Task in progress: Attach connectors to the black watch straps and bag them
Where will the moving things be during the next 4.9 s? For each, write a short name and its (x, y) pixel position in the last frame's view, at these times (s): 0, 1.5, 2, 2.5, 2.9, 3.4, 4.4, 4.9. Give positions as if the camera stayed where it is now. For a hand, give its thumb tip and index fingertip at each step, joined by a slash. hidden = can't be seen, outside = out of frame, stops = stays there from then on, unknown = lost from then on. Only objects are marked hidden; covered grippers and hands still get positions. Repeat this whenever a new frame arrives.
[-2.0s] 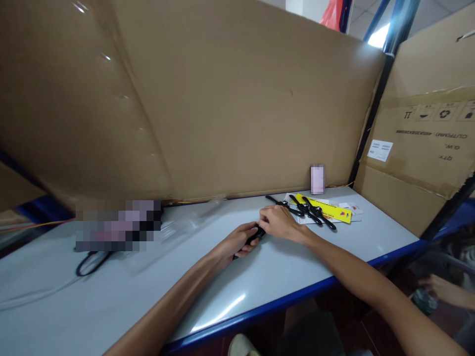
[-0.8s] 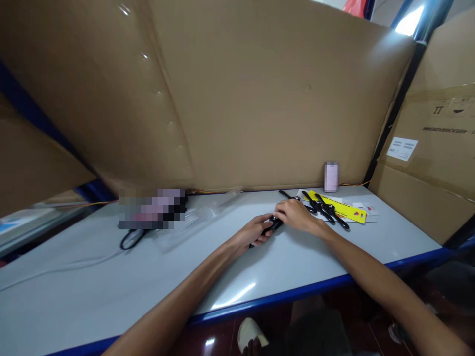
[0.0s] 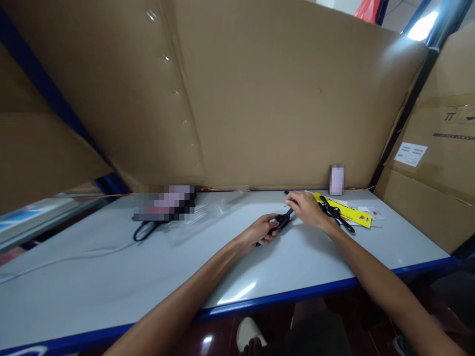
right hand: (285, 203)/(283, 207) (282, 216)/(278, 218) (281, 215)/(278, 218) (282, 219)/(278, 223) (282, 217)/(280, 222) (281, 218)/(276, 222) (282, 218)/(275, 218) (279, 215)/(277, 218)

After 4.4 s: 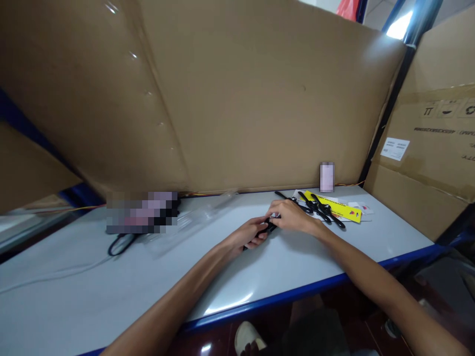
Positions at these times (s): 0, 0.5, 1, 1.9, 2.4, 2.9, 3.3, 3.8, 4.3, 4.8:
right hand: (272, 218)/(264, 219) (269, 216)/(267, 219) (270, 214)/(269, 216) (271, 217)/(277, 225) (274, 221)/(269, 218) (265, 218)/(273, 226) (268, 217)/(277, 225) (266, 218)/(276, 226) stops

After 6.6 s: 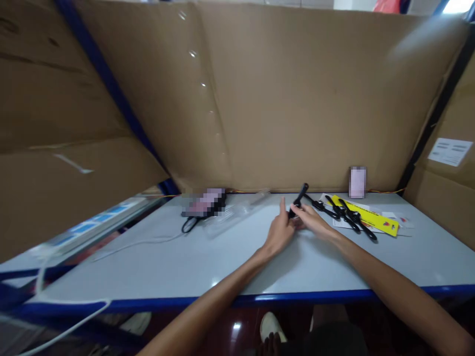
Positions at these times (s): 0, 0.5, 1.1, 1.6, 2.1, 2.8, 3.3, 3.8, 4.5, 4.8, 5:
black two-handled spokeshave: (295, 206) (303, 209) (308, 214) (301, 206) (294, 197) (279, 214) (281, 218) (281, 218) (278, 216) stops
clear plastic blister shell: hidden (248, 202) (255, 200) (254, 206) (281, 214) (278, 213) (281, 220) (281, 222) (279, 219) (275, 217) (276, 215)
yellow and white backing card: (368, 218) (368, 218) (368, 218) (368, 218) (368, 218) (368, 218) (368, 218) (363, 215) (364, 281) (325, 334) (321, 331)
left hand: (294, 222)/(285, 198) (248, 193)/(246, 191) (255, 209)/(251, 194) (272, 188)/(270, 192) (280, 201)/(281, 202) (272, 201)/(279, 205) (285, 214)/(286, 208) (278, 205)/(286, 206) (265, 205)/(278, 202) (262, 203)/(275, 202) (263, 201)/(276, 200)
right hand: (291, 203)/(292, 210) (300, 217)/(302, 211) (313, 217)/(307, 209) unknown

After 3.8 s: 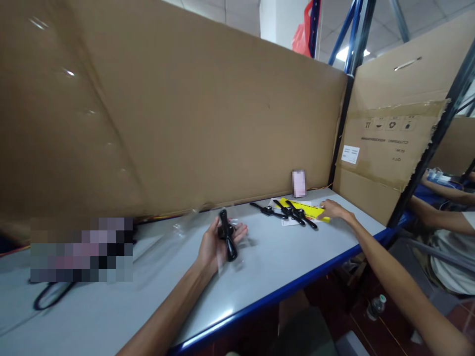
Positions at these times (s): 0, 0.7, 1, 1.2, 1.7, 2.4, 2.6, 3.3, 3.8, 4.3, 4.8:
black two-handled spokeshave: (226, 233) (223, 233) (218, 232) (220, 231) (217, 230) (212, 221) (213, 220) hidden hidden hidden hidden
clear plastic blister shell: (228, 237) (225, 236) (220, 234) (220, 231) (217, 229) (208, 219) (209, 218) hidden hidden hidden hidden
yellow and white backing card: (306, 210) (312, 254) (289, 313) (286, 314) (280, 320) (243, 265) (237, 257) (236, 238) (298, 236) (357, 213) (347, 205)
left hand: (220, 220)/(231, 219) (203, 224)/(222, 217) (198, 223)/(217, 218) (199, 220)/(218, 216) (197, 220)/(216, 215) (201, 224)/(231, 220) (207, 224)/(235, 219) (220, 217)/(245, 217) (250, 222)/(253, 227) (249, 221)/(249, 227) (251, 219)/(253, 225)
right hand: (319, 219)/(321, 212) (323, 261)/(316, 257) (299, 328)/(294, 313) (297, 330)/(298, 310) (290, 338)/(282, 328) (264, 262)/(262, 260) (260, 270)/(248, 261) (236, 256)/(241, 254) (312, 249)/(308, 238) (363, 221)/(360, 218) (355, 213)/(354, 211)

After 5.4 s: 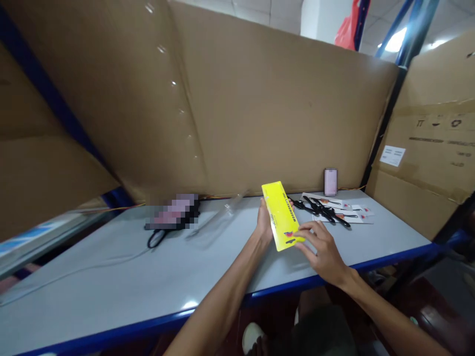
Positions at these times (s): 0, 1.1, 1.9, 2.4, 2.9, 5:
yellow and white backing card: (282, 215) (277, 218) (333, 274) (323, 272) (312, 269) (277, 208)
left hand: (265, 196)/(287, 196) (265, 205)/(281, 202) (249, 204)/(263, 200) (247, 200)/(264, 197) (255, 202)/(272, 201) (235, 213)/(228, 205)
right hand: (298, 237)/(292, 232) (287, 243)/(286, 245) (371, 295)/(362, 297) unknown

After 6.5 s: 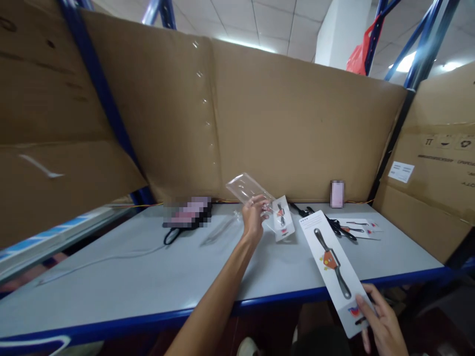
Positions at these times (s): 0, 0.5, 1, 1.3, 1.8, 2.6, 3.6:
clear plastic blister shell: (251, 195) (257, 216) (267, 214) (269, 213) (284, 221) (269, 222) (261, 220)
white printed backing card: (335, 269) (307, 258) (307, 258) (307, 258) (307, 258) (307, 258) (324, 287)
black two-handled spokeshave: (304, 213) (304, 213) (307, 214) (315, 204) (288, 225) (267, 219) (261, 218)
left hand: (265, 203)/(263, 196) (259, 206)/(262, 204) (254, 199)/(270, 197) (255, 199)/(272, 197) (278, 205)/(290, 210) (258, 205)/(271, 205) (248, 206)/(260, 206)
right hand: (357, 295)/(354, 294) (347, 242)/(343, 244) (314, 221)/(311, 221) (317, 211)/(316, 219) (301, 213)/(306, 213) unknown

